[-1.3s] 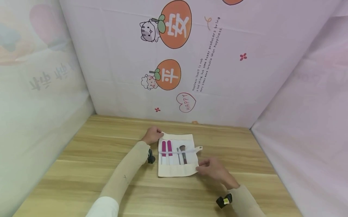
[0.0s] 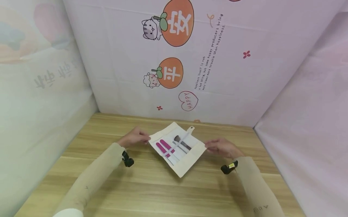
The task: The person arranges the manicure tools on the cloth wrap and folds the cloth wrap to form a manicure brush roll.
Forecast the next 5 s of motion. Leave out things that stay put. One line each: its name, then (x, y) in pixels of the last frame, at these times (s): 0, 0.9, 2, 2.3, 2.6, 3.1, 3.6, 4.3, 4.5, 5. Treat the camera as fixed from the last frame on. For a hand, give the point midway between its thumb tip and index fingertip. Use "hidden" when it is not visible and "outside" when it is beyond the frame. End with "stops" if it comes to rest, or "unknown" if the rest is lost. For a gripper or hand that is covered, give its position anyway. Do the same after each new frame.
cream cloth wrap with manicure tools: (177, 149) (173, 155) (172, 156) (172, 155) (172, 155) (172, 156) (172, 153) (171, 150) stops
left hand: (154, 140) (151, 166) (148, 167) (149, 163) (151, 164) (152, 168) (152, 163) (150, 152) stops
right hand: (208, 146) (199, 139) (199, 135) (203, 146) (202, 162) (199, 171) (201, 166) (199, 152) (198, 149) (196, 153)

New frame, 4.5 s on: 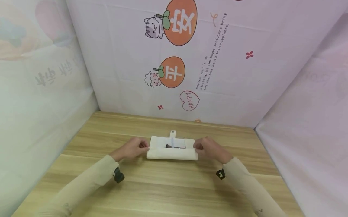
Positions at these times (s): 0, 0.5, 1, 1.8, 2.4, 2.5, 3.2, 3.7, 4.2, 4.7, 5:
left hand: (152, 149) (152, 151) (157, 154) (157, 147) (156, 139) (156, 138) (161, 142) stops
right hand: (199, 150) (197, 154) (195, 156) (194, 150) (195, 144) (195, 144) (196, 144) (184, 132) (177, 131) (177, 133) (176, 137)

